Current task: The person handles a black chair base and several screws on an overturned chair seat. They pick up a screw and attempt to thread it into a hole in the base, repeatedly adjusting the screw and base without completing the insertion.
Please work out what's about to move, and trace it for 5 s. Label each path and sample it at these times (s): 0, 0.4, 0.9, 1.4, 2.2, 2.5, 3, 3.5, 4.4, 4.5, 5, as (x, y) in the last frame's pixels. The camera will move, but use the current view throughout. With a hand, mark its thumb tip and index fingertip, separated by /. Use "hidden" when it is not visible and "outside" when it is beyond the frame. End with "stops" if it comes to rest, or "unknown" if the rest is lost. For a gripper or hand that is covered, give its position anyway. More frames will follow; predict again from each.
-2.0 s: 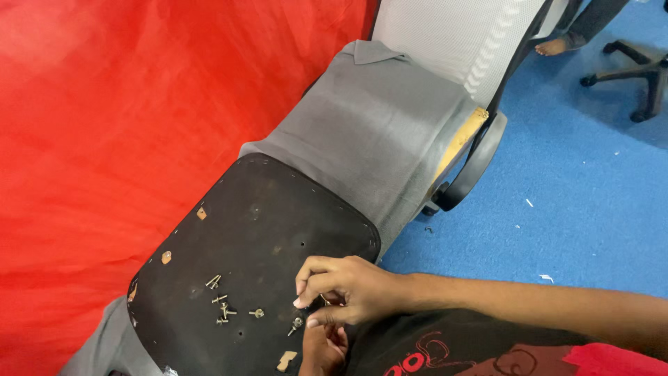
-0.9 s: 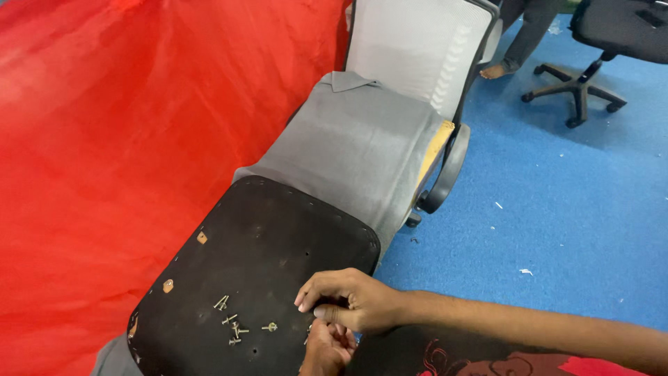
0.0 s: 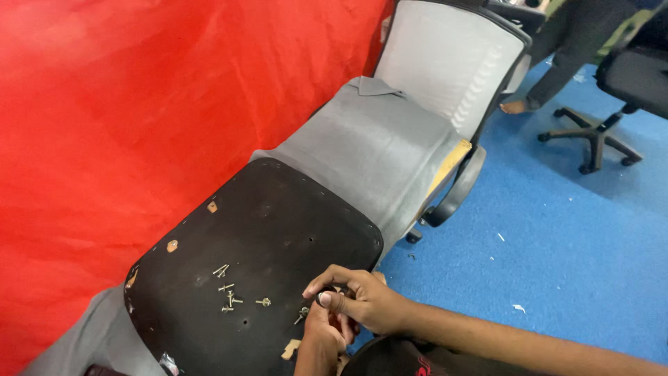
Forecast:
black-handled screwdriver: (326, 298) (324, 305) (334, 291) (328, 284) (335, 286) (338, 279) (329, 284) stops
left hand: (324, 288)/(343, 298) (326, 289)/(341, 295) (333, 284)/(343, 288) (335, 280)/(342, 294) (335, 276)/(349, 289) (332, 277)/(349, 291) (325, 284)/(336, 291) (330, 293)/(339, 301) (329, 286)/(345, 292) (330, 279)/(345, 286) (327, 276)/(346, 281)
right hand: (320, 295)/(311, 296) (320, 294)/(313, 310) (325, 293)/(325, 292) (325, 271)/(316, 289) (324, 294)/(322, 290) (331, 284)/(330, 276) (332, 279)/(322, 270) (328, 292)/(320, 278) (326, 289)/(319, 284) (330, 288)/(318, 289) (329, 293)/(328, 274)

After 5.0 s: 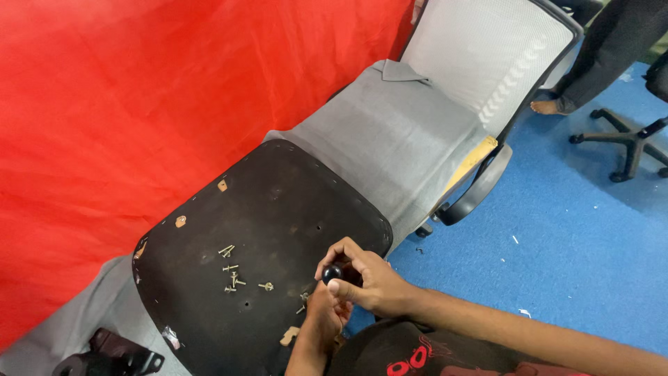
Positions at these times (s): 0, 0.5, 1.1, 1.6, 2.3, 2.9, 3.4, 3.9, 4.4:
black-handled screwdriver: (333, 275) (326, 275) (330, 278) (332, 278) (338, 270) (337, 273) (349, 279) (340, 287) (334, 279)
right hand: (328, 284)/(330, 265) (327, 271)/(313, 274) (325, 285)/(328, 270) (327, 287)/(332, 273) (331, 278)/(333, 266) (339, 266)/(323, 272) (340, 291)/(339, 272) (333, 303)/(329, 288) (325, 294)/(330, 272)

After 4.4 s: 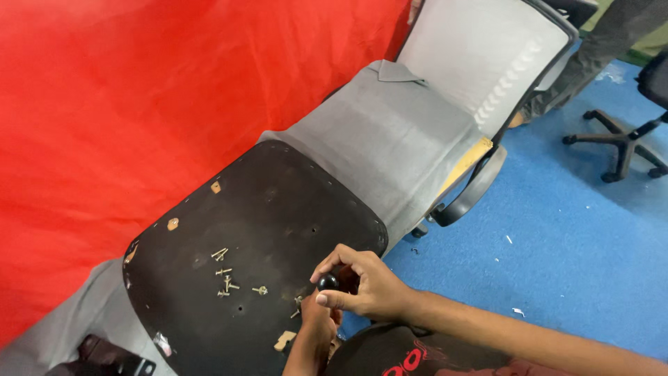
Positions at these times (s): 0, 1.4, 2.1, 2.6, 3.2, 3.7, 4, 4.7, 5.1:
black-handled screwdriver: (328, 283) (329, 278) (322, 277) (323, 278) (330, 245) (348, 218) (340, 222) (362, 223) (366, 222)
left hand: (325, 272)/(341, 282) (319, 286)/(332, 289) (315, 278)/(328, 289) (317, 275)/(325, 289) (311, 272)/(322, 277) (305, 264)/(308, 267) (308, 263)/(311, 262) (321, 248)/(300, 243) (342, 265)/(306, 245)
right hand: (319, 298)/(324, 275) (322, 284)/(324, 271) (324, 279)/(313, 269) (314, 296)/(311, 272) (328, 242)/(325, 227) (343, 219)/(344, 206) (331, 231)/(330, 213) (362, 227)/(364, 208) (369, 221)/(371, 206)

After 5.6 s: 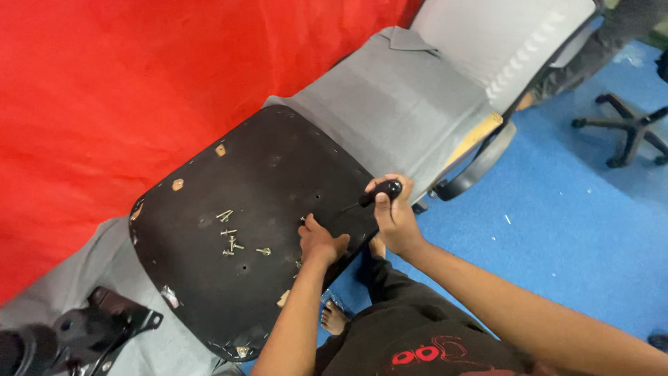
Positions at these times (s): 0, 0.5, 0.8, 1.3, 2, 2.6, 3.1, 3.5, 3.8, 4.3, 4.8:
black-handled screwdriver: (376, 194) (367, 195) (360, 181) (327, 180) (324, 174) (331, 174) (325, 164) (247, 237) (219, 293) (238, 295) (206, 338)
left hand: (348, 239)/(306, 214) (338, 243)/(303, 226) (340, 236)/(309, 224) (316, 208)/(309, 218) (316, 205)/(311, 213) (330, 218)/(303, 219) (277, 238)/(272, 238) (236, 289)/(236, 301) (246, 311)/(259, 315) (264, 325)/(263, 318) (254, 337)/(242, 333)
right hand: (378, 193)/(385, 178) (356, 201)/(363, 186) (351, 188)/(356, 174) (326, 192)/(324, 176) (329, 184)/(318, 172) (336, 185)/(323, 175) (320, 160)/(313, 159) (243, 251)/(241, 238) (207, 302)/(209, 297) (223, 285)/(226, 294) (190, 357)/(203, 341)

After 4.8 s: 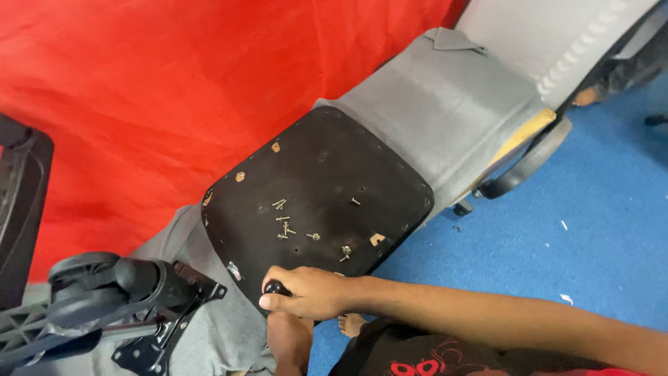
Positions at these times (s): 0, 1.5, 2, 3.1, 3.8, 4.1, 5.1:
black-handled screwdriver: (274, 290) (262, 299) (259, 301) (258, 308) (260, 307) (259, 306) (264, 304)
left hand: (307, 305)/(297, 301) (302, 309)/(300, 297) (304, 303)/(296, 286) (300, 316)/(295, 303) (300, 317)/(296, 308) (300, 317)/(296, 312) (291, 319)/(300, 308)
right hand: (264, 300)/(271, 295) (235, 308)/(269, 298) (235, 315)/(265, 297) (237, 323)/(256, 313) (241, 320)/(254, 310) (242, 318)/(254, 310) (249, 308)/(263, 295)

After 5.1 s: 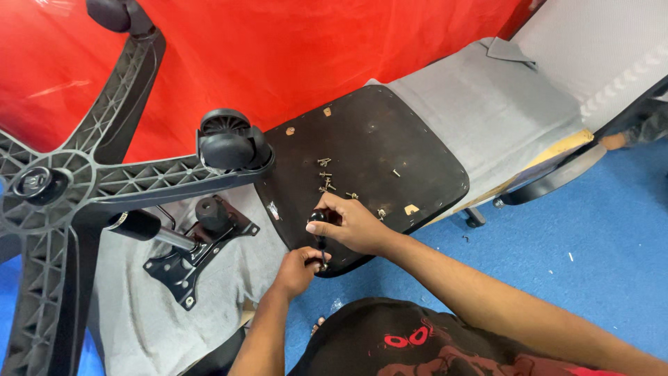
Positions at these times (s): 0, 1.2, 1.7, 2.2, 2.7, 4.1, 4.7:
black-handled screwdriver: (322, 228) (315, 238) (315, 233) (313, 237) (310, 236) (315, 242) (316, 242)
right hand: (310, 227)/(319, 222) (307, 231)/(299, 230) (313, 220)/(307, 218) (308, 237)/(305, 221) (306, 246)/(303, 231) (312, 238)/(305, 226) (313, 239)/(304, 225)

